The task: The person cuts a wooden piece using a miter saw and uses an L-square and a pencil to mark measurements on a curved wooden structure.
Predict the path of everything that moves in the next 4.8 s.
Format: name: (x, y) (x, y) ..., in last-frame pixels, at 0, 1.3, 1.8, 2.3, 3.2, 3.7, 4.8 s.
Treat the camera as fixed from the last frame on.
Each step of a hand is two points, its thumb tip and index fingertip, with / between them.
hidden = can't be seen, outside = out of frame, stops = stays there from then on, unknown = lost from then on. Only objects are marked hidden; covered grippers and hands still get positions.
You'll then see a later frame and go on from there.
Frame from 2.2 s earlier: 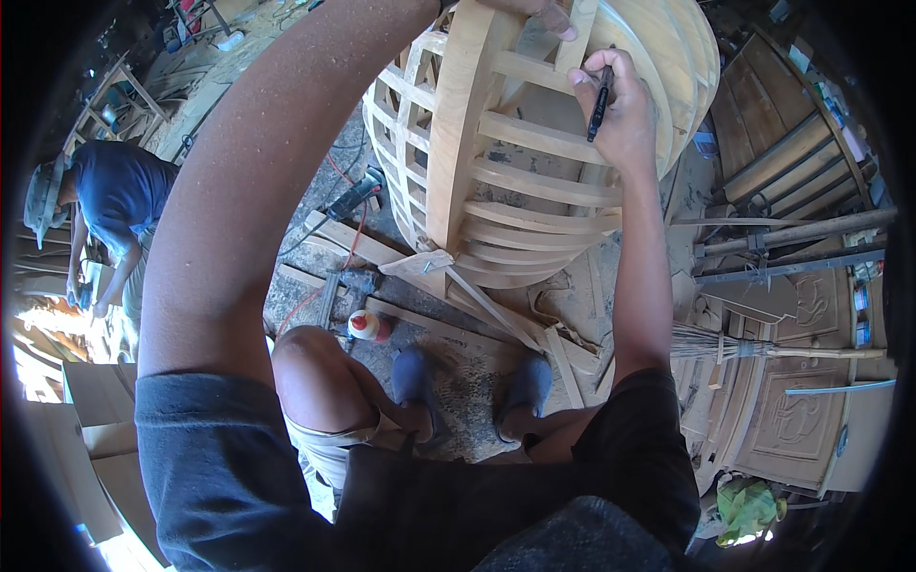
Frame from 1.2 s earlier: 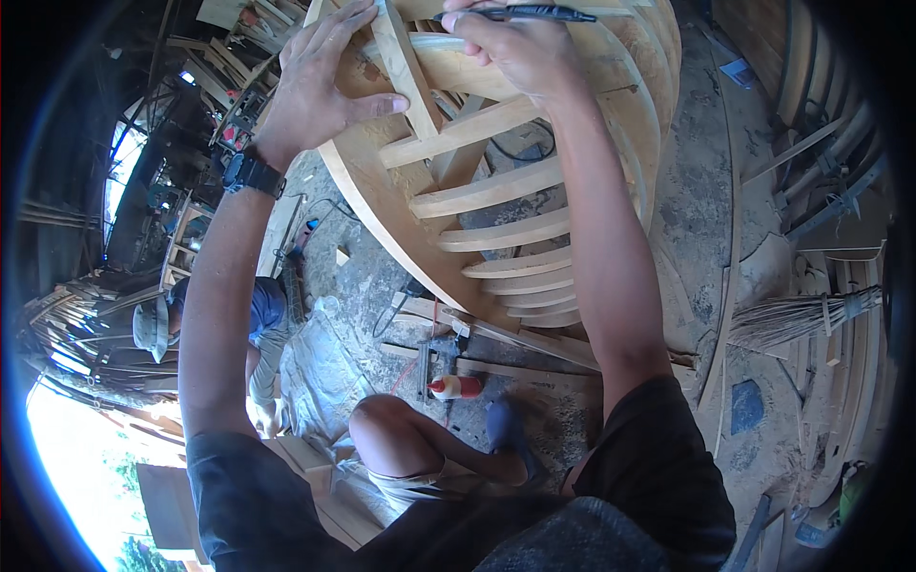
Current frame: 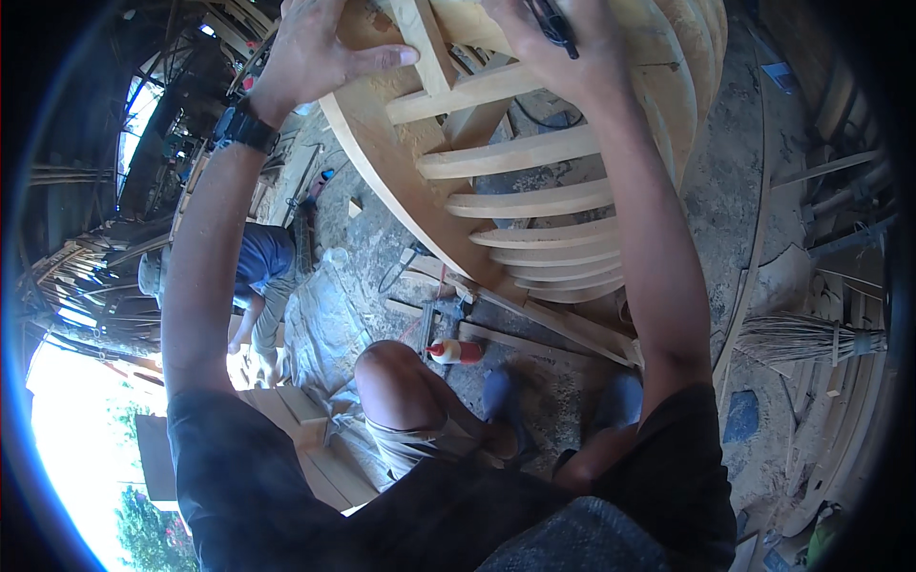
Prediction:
black pen: (548, 20) hidden hidden (702, 44) (677, 135) (635, 233) (767, 452)
short wooden slat with angled tip: (424, 36) hidden hidden hidden hidden hidden (404, 21)
left hand: (410, 64)/outside (382, 301)/(379, 297) (423, 425)/(413, 423) (438, 428)/(429, 427) (443, 447)/(436, 442) (505, 427)/(505, 417) (549, 400)/(546, 395)

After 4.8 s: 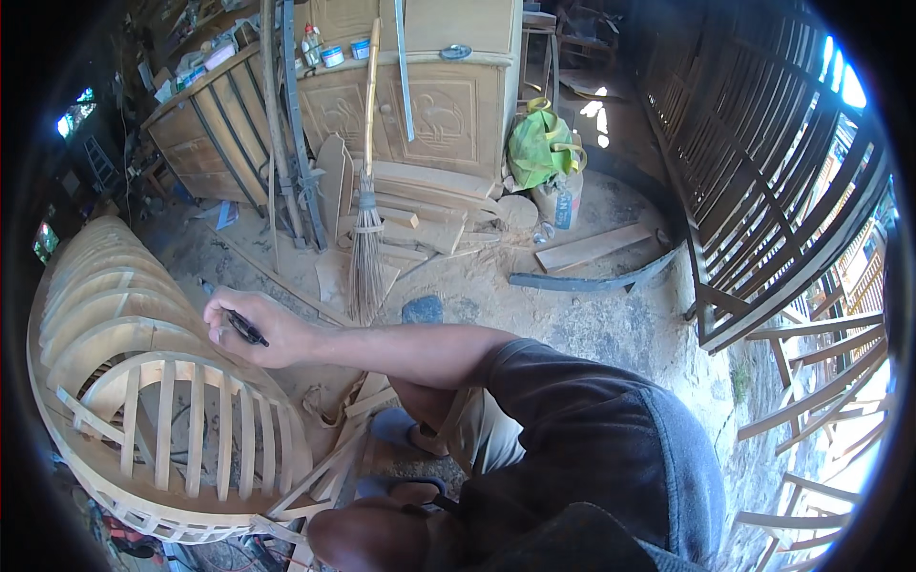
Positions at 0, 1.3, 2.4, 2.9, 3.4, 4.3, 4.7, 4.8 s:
black pen: (239, 322) (128, 452) (103, 381) (102, 381) (109, 367) (116, 390) (118, 393) (115, 404)
metal L-square: hidden hidden (59, 397) (85, 395) (58, 411) (62, 408) (66, 410) (66, 415)
right hand: (219, 336)/(218, 326) (113, 461)/(103, 452) (92, 394)/(86, 381) (84, 385)/(78, 374) (94, 372)/(92, 368) (105, 396)/(99, 385) (108, 402)/(99, 386) (107, 410)/(96, 385)

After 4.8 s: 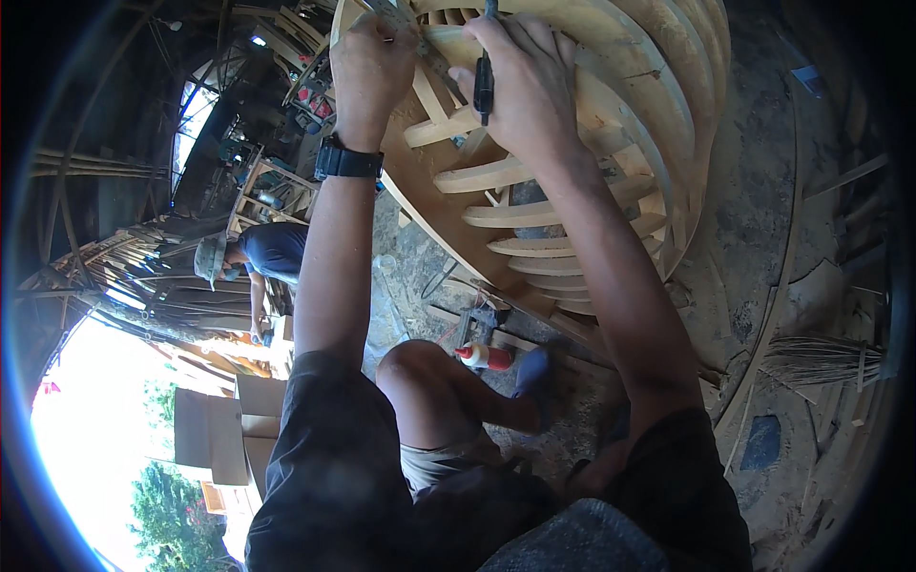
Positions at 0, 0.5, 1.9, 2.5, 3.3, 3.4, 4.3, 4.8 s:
black pen: (485, 70) (471, 67) (490, 59) (490, 57) outside outside outside outside
left hand: (419, 25)/(392, 38) (419, 24)/(391, 36) (429, 37)/(406, 37) (432, 40)/(409, 36) (427, 38)/(406, 42) stops
right hand: (465, 64)/(471, 28) (477, 73)/(482, 24) (487, 75)/(505, 20) (491, 71)/(505, 21) outside outside outside/(464, 6) outside

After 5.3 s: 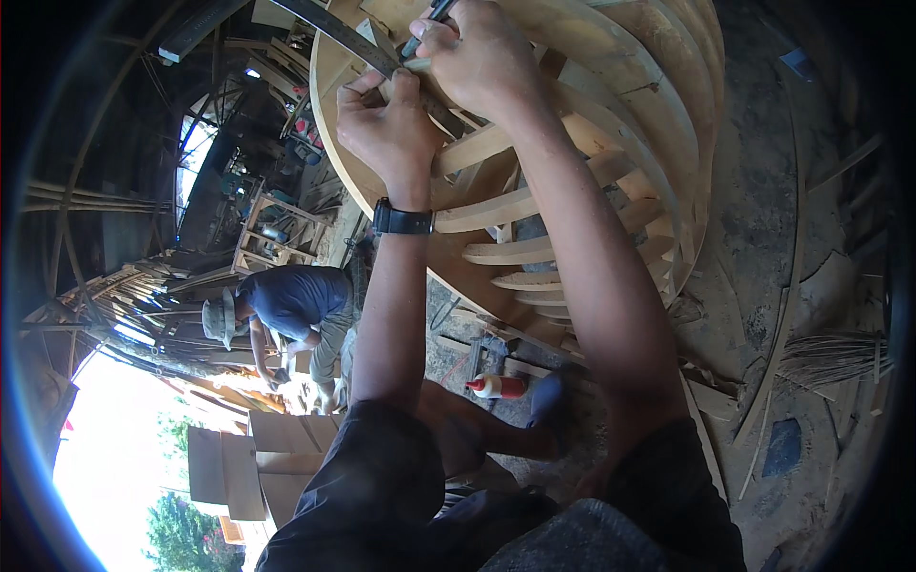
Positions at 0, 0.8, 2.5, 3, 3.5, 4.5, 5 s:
black pen: (437, 13) (422, 13) (537, 5) (327, 221) (478, 414) (537, 414) (522, 451)
metal L-square: (355, 43) hidden hidden (257, 201) (449, 409) (504, 412) (481, 418)
short wooden slat with angled tip: (379, 41) (379, 41) (306, 297) (301, 336) (285, 344) (304, 337) (313, 185)
left hand: (403, 73)/(386, 79) (405, 72)/(387, 78) (326, 302)/(314, 291) (305, 330)/(300, 317) (294, 347)/(285, 320) (315, 349)/(308, 312) (297, 183)/(308, 158)
right hand: (423, 24)/(433, 25) (413, 22)/(423, 19) (460, 17)/outside (308, 223)/(294, 201) (480, 414)/(464, 404) (550, 425)/(525, 409) (527, 456)/(508, 439)

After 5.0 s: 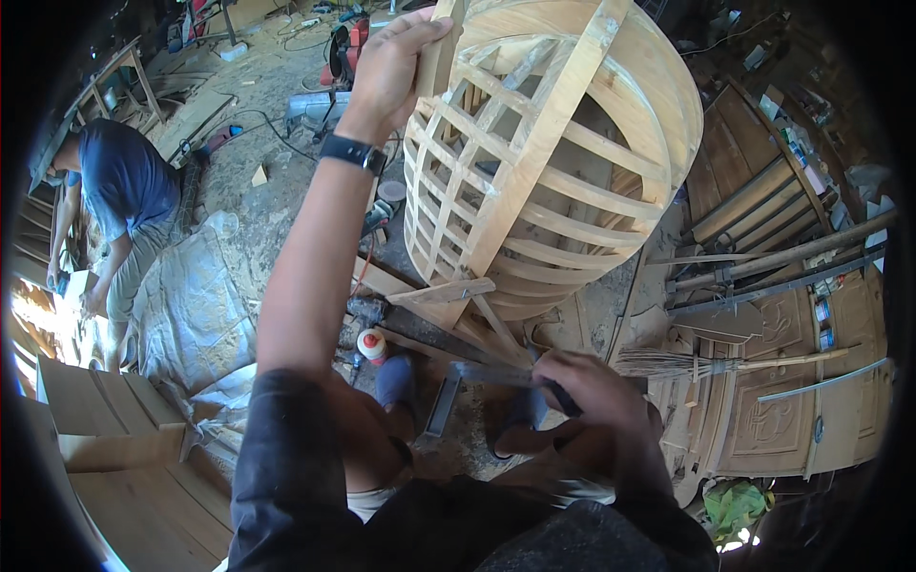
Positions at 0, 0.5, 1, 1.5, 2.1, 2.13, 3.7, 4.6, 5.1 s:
black pen: (558, 392) (561, 382) (568, 371) stops
metal L-square: (487, 373) (495, 368) (495, 354) stops
short wooden slat with angled tip: (441, 40) (479, 42) (511, 54) (514, 51) (510, 56) (510, 56) (517, 52) stops
left hand: (434, 22)/(440, 12) (472, 26)/(479, 20) (513, 35)/(517, 41) (515, 35)/(518, 50) stops
right hand: (555, 399)/(546, 383) (560, 392)/(549, 376) (564, 381)/(550, 358) (557, 381)/(552, 363) (555, 380)/(549, 363) (555, 379)/(550, 363) (555, 382)/(549, 362) (555, 397)/(547, 365) (556, 390)/(548, 364)

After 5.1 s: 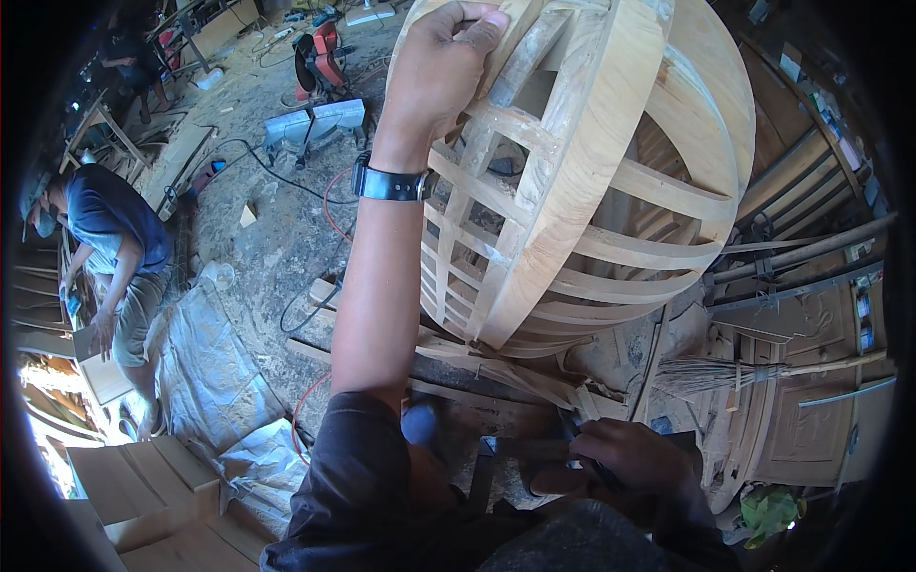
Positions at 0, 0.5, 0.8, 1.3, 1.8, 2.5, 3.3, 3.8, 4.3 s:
short wooden slat with angled tip: (507, 34) (506, 35) (508, 34) (508, 34) (509, 34) (507, 32) (513, 32) (522, 35) (533, 40)
left hand: (498, 17)/(507, 33) (497, 19)/(506, 34) (501, 21)/(507, 34) (491, 20)/(500, 19) (490, 20)/(499, 19) (500, 17)/(500, 17) (534, 35)/(500, 28) (520, 36)/(516, 21) (541, 49)/(526, 28)

